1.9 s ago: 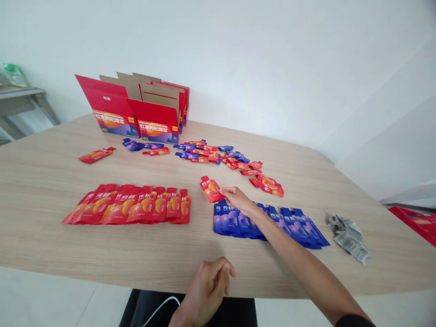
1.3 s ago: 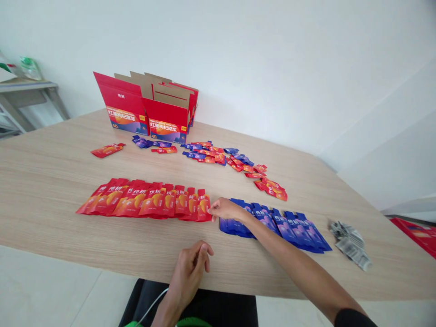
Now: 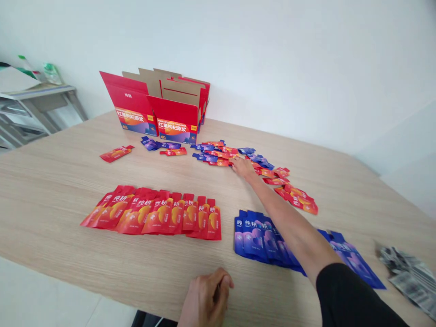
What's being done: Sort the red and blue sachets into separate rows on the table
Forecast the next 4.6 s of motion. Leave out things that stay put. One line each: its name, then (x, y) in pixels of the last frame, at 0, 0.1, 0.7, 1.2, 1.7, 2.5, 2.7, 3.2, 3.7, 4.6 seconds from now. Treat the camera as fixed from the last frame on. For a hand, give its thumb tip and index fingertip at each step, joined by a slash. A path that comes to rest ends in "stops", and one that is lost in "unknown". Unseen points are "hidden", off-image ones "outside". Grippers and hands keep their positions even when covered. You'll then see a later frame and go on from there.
red sachet: (234, 163) (234, 163) (209, 202) (199, 214) stops
red sachet: (221, 163) (221, 163) (221, 163) (221, 163) (221, 163) (219, 162) (219, 162) (222, 197) (225, 281) (185, 218)
left hand: (228, 277)/(232, 294) (228, 276)/(232, 294) (227, 280)/(232, 297) (226, 282)/(233, 296) (226, 279)/(233, 294) (227, 280)/(232, 296) (226, 281)/(232, 296) (215, 257)/(218, 240) (229, 273)/(233, 284) (197, 235)/(196, 245)
right hand: (234, 165)/(230, 161) (236, 163)/(233, 161) (215, 216)/(213, 218) (200, 231)/(194, 226) (199, 235)/(198, 225) (222, 165)/(220, 161) (223, 165)/(223, 163) (240, 203)/(236, 208) (232, 251)/(218, 237) (187, 194)/(186, 195)

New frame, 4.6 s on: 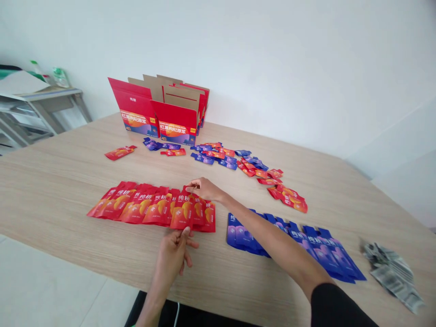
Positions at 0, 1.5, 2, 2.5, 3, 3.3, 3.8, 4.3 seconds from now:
red sachet: hidden (217, 155) (214, 155) (226, 152) (216, 253) (211, 280) (210, 230) (194, 174)
left hand: (192, 225)/(191, 236) (207, 244)/(206, 264) (208, 246)/(206, 268) (208, 246)/(206, 269) (195, 248)/(205, 236) (204, 264)/(210, 264) (196, 237)/(204, 240) (201, 247)/(212, 253)
right hand: (184, 190)/(184, 192) (212, 171)/(210, 171) (219, 160)/(218, 154) (229, 150)/(228, 150) (216, 249)/(214, 251) (201, 286)/(202, 299) (213, 213)/(213, 223) (195, 172)/(199, 177)

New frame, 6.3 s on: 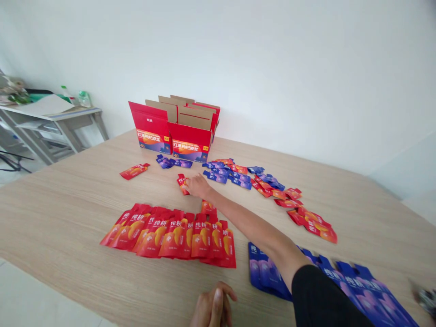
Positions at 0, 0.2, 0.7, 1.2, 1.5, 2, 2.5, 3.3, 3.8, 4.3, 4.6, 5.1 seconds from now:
red sachet: (184, 184) (186, 187) (190, 200) (194, 202) (196, 202) (196, 197) stops
red sachet: (134, 171) (134, 171) (134, 171) (134, 171) (134, 171) (134, 171) (134, 171) (134, 171) (147, 178) (159, 184) (176, 191) (181, 194)
right hand: (183, 187)/(187, 184) (186, 185)/(182, 181) (190, 201)/(189, 189) (195, 204)/(192, 192) (205, 195)/(203, 185) (210, 204)/(211, 192) (208, 202)/(212, 194) (213, 197)/(217, 190) (279, 226)/(267, 212) (331, 260)/(317, 258) (333, 268)/(319, 269) (341, 279)/(329, 280)

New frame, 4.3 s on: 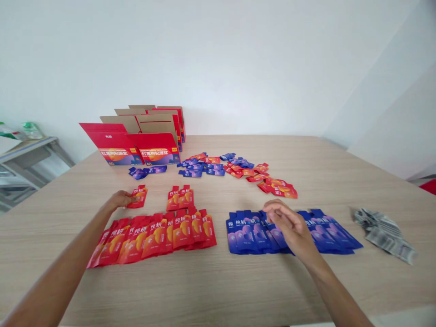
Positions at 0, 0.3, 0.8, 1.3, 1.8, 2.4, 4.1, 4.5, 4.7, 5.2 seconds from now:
red sachet: (137, 197) (155, 199) (160, 200) stops
red sachet: (286, 192) (286, 192) (286, 192) (286, 192) (281, 191) (231, 190) (181, 198) stops
red sachet: hidden hidden hidden hidden hidden (268, 187) hidden (257, 182) (258, 177) (205, 183)
left hand: (140, 195)/(136, 198) (156, 199)/(150, 204) (163, 200)/(156, 203) (163, 201)/(157, 200) (233, 292)/(249, 294) (230, 288)/(242, 290) (229, 286)/(240, 287) (227, 283)/(238, 284) stops
right hand: (269, 211)/(264, 214) (272, 217)/(267, 222) (280, 223)/(276, 227) (288, 192)/(280, 192) (279, 196)/(279, 184) (224, 189)/(228, 182) unknown

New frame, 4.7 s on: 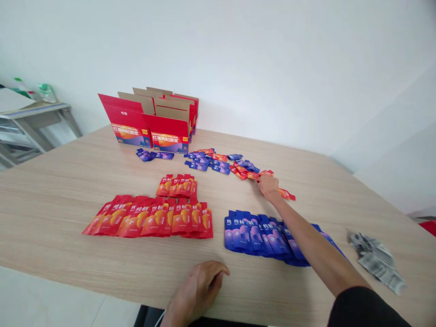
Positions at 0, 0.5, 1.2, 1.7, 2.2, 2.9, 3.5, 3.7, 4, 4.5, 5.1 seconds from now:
red sachet: (262, 182) (212, 176) (171, 184) stops
red sachet: (286, 194) (286, 194) (286, 194) (286, 194) (286, 194) (285, 192) (284, 189) (260, 185) (218, 189) (211, 189) (203, 189)
right hand: (263, 181)/(262, 181) (219, 178)/(217, 181) (171, 189)/(172, 189) (174, 185)/(175, 186) (259, 191)/(268, 187) unknown

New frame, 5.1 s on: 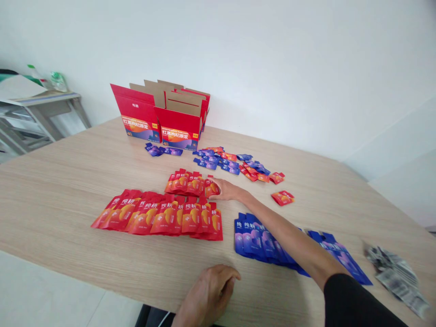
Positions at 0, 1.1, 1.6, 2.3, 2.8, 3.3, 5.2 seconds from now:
red sachet: (212, 188) (216, 183) (218, 180) (214, 185) (213, 186) (209, 185) (215, 184)
left hand: (230, 281)/(241, 283) (204, 248)/(215, 250) (203, 200)/(210, 201) (197, 188)/(199, 186) (199, 189)/(200, 184) (197, 188)/(200, 186) (236, 281)/(254, 287)
right hand: (209, 200)/(205, 179) (214, 192)/(211, 188) (218, 183)/(214, 177) (206, 189)/(212, 181) (206, 191)/(211, 182) (206, 187)/(208, 183) unknown

